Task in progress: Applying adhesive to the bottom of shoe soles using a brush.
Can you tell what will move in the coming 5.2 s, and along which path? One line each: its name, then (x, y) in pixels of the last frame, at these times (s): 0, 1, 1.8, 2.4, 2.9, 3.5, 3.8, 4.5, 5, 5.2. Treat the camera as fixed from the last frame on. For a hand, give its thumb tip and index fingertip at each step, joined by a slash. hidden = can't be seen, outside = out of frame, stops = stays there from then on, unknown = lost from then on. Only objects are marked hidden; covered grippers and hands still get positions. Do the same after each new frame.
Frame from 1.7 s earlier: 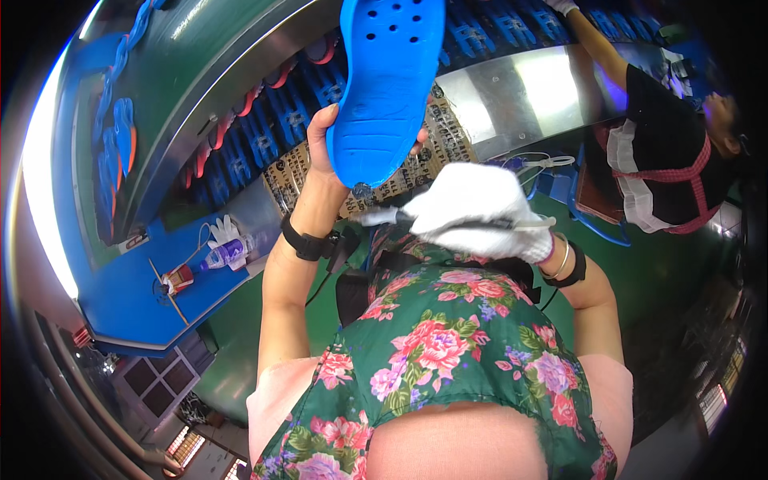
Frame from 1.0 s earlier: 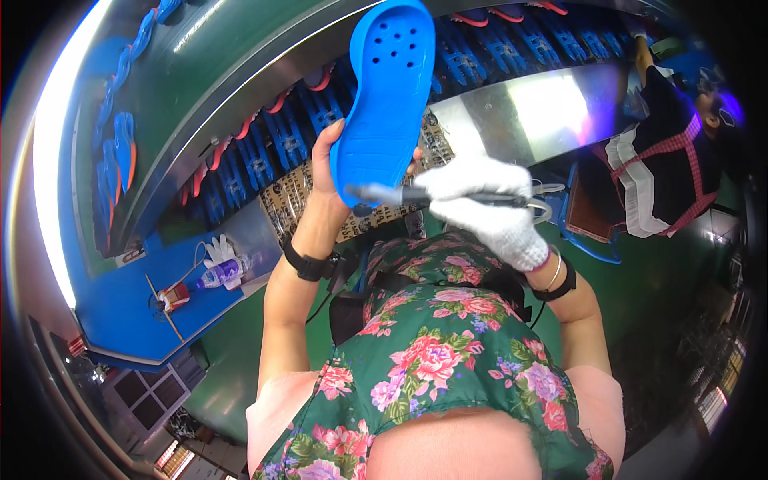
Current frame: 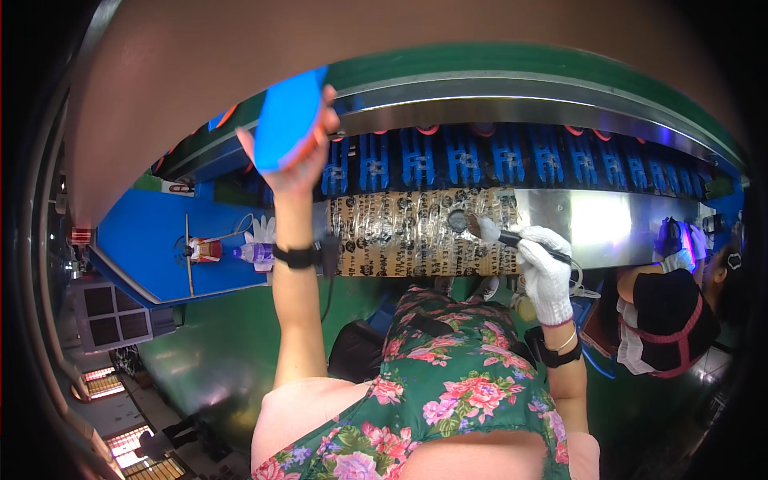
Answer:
black-handled glue brush: (516, 240) (553, 256) (597, 245) (608, 230) (591, 212) (528, 195) (525, 198) (523, 204) (506, 249) (520, 235)
blue shoe sole: hidden hidden (618, 10) (536, 93) (517, 217) (482, 218) (476, 211) (466, 194) (464, 184) (458, 180)
left hand: (235, 137)/(309, 85) (640, 114)/(634, 75) (615, 21)/(604, 7) (536, 135)/(543, 88) (500, 224)/(522, 206) (432, 199)/(480, 181) (423, 189)/(477, 172) (418, 170)/(458, 155) (413, 161)/(492, 168) (406, 162)/(486, 169)
right hand: (523, 248)/(523, 235) (549, 254)/(548, 246) (593, 243)/(590, 236) (603, 231)/(601, 221) (598, 222)/(592, 201) (517, 215)/(519, 189) (516, 214)/(520, 187) (515, 217)/(518, 201) (499, 261)/(496, 250) (512, 253)/(513, 234)

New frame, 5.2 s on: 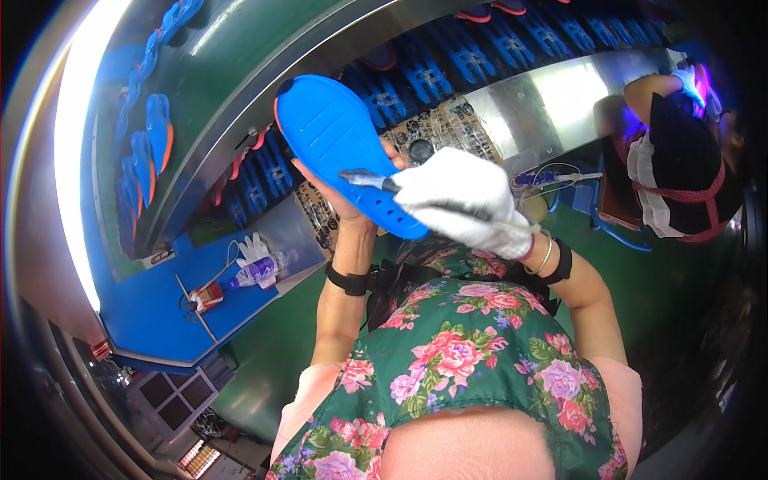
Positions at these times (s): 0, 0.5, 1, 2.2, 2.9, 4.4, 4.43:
black-handled glue brush: (416, 192) (430, 236) (441, 226) (466, 178) (444, 117) (429, 193) (430, 203)
blue shoe sole: (348, 156) (343, 150) (388, 149) (423, 155) (414, 147) (357, 127) (359, 127)
left hand: (290, 168)/(373, 130) (282, 163)/(357, 127) (324, 118)/(413, 115) (370, 154)/(426, 144) (371, 162)/(428, 136) (317, 144)/(392, 105) (316, 144)/(393, 106)
right hand: (418, 214)/(405, 197) (427, 246)/(420, 236) (443, 241)/(434, 232) (467, 187)/(459, 171) (456, 148)/(437, 114) (428, 208)/(418, 198) (427, 219)/(416, 209)

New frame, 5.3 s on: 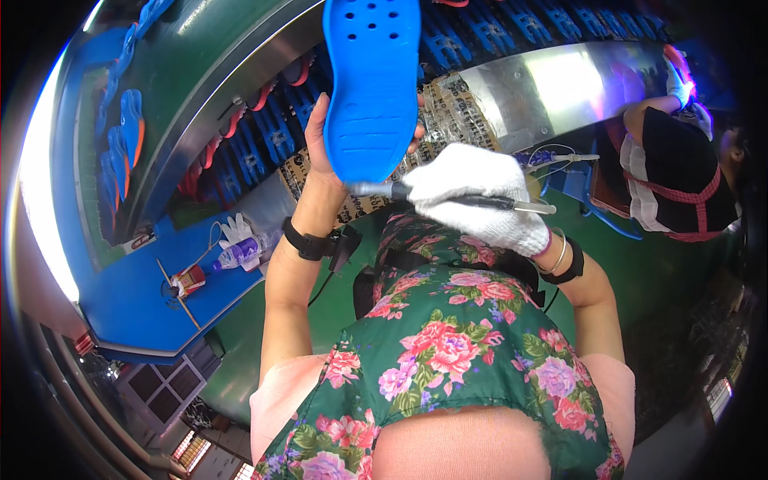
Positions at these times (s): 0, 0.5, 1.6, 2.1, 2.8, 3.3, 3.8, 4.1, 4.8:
black-handled glue brush: (432, 196) (427, 185) (459, 115) (451, 138) (536, 124) (551, 123) (530, 122) (530, 112) (379, 114)
blue shoe sole: (372, 82) (385, 80) (213, 129) hidden hidden hidden hidden hidden hidden
blue shoe sole: hidden hidden hidden hidden hidden hidden outside (264, 98) (370, 156)
left hand: (309, 92)/(404, 82) (324, 85)/(404, 80) (170, 217)/(231, 102) (146, 140)/(167, 106) unknown
right hand: (429, 211)/(421, 201) (425, 209)/(418, 199) (470, 125)/(464, 109) (451, 142)/(447, 130) (528, 125)/(522, 117) (545, 123)/(539, 115) (521, 123)/(514, 113) (530, 119)/(522, 100) (381, 137)/(361, 110)

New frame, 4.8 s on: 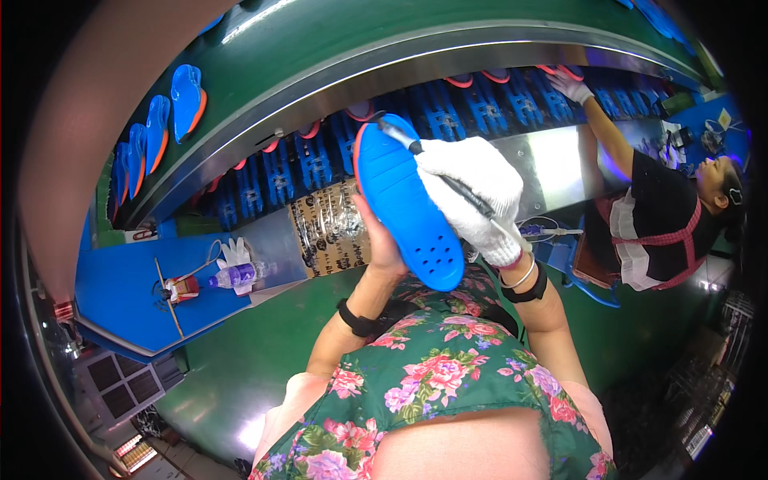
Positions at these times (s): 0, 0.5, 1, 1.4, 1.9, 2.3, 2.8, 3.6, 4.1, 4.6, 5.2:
black-handled glue brush: (438, 168) (405, 198) (411, 180) (414, 192) (386, 222) (395, 259) (415, 265) (426, 265) (463, 219) (466, 216) (443, 209)
blue shoe sole: (407, 204) (405, 197) (391, 189) (390, 195) (349, 179) (343, 179) (355, 172) (405, 188) (416, 202) (409, 191) (411, 192)
left hand: (346, 195)/(413, 170) (358, 185)/(406, 162) (342, 181)/(395, 157) (334, 184)/(387, 156) (291, 186)/(368, 158) (288, 187)/(370, 165) (297, 161)/(377, 151) (371, 138)/(418, 159) (403, 192)/(424, 194) (357, 200)/(431, 183) (385, 205)/(428, 191)
right hand: (434, 186)/(429, 162) (410, 201)/(406, 199) (413, 189)/(407, 179) (416, 207)/(417, 202) (388, 242)/(379, 233) (399, 264)/(389, 255) (407, 275)/(402, 267) (426, 271)/(420, 263) (457, 226)/(454, 213) (462, 223)/(463, 209) (447, 213)/(443, 195)

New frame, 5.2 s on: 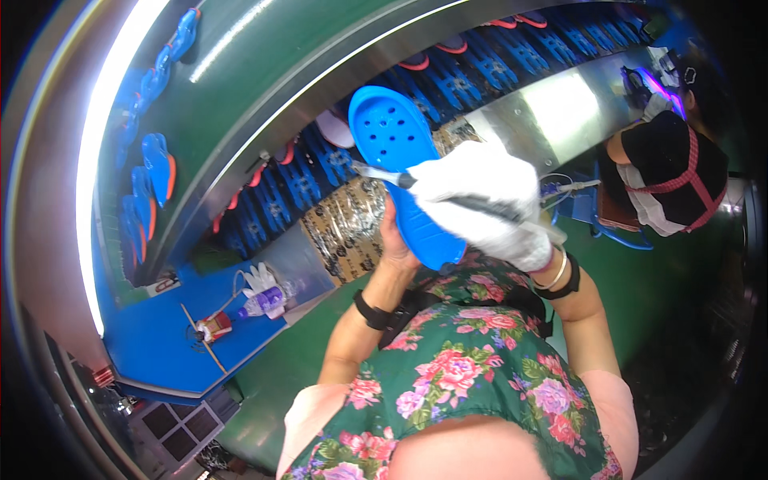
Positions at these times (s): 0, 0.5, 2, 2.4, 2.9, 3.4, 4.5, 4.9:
black-handled glue brush: (434, 191) (443, 173) (449, 246) (442, 258) (442, 250) (463, 117) (464, 205) (496, 182)
blue shoe sole: (406, 175) (383, 161) (387, 147) (407, 151) (400, 151) (406, 167) hidden hidden
left hand: (382, 196)/(424, 169) (358, 173)/(405, 143) (337, 165)/(413, 138) (356, 159)/(427, 143) (349, 162)/(418, 140) (364, 174)/(425, 159) (211, 150)/(227, 118) outside
right hand: (441, 193)/(431, 177) (441, 192)/(436, 175) (444, 254)/(440, 247) (445, 278)/(431, 274) (441, 263)/(434, 256) (463, 133)/(456, 119) (463, 206)/(459, 196) (495, 182)/(489, 173)

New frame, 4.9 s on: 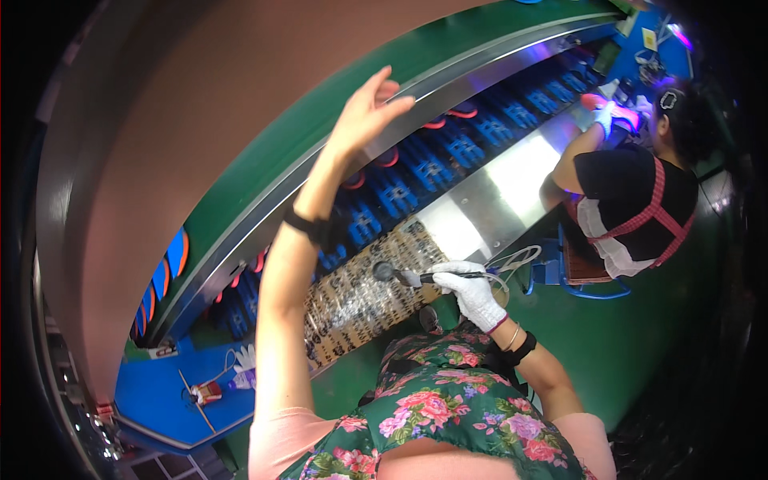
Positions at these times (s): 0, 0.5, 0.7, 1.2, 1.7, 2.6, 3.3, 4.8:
black-handled glue brush: (439, 277) (479, 263) (479, 259) (465, 262) (409, 266) (339, 305) (345, 314) (386, 332)
blue shoe sole: hidden (420, 25) (399, 26) (276, 151) (339, 280) (355, 297) (333, 280) (325, 279)
left hand: (408, 99)/(387, 71) (433, 37)/(414, 20) (394, 34)/(383, 34) (267, 195)/(270, 162) (344, 308)/(355, 275) (310, 294)/(357, 264) (284, 282)/(332, 250) (277, 280)/(333, 259)
right hand: (438, 278)/(433, 271) (474, 266)/(470, 261) (474, 264)/(469, 257) (459, 266)/(454, 259) (421, 269)/(408, 253) (360, 288)/(351, 277) (354, 321)/(341, 312) (383, 337)/(379, 330)

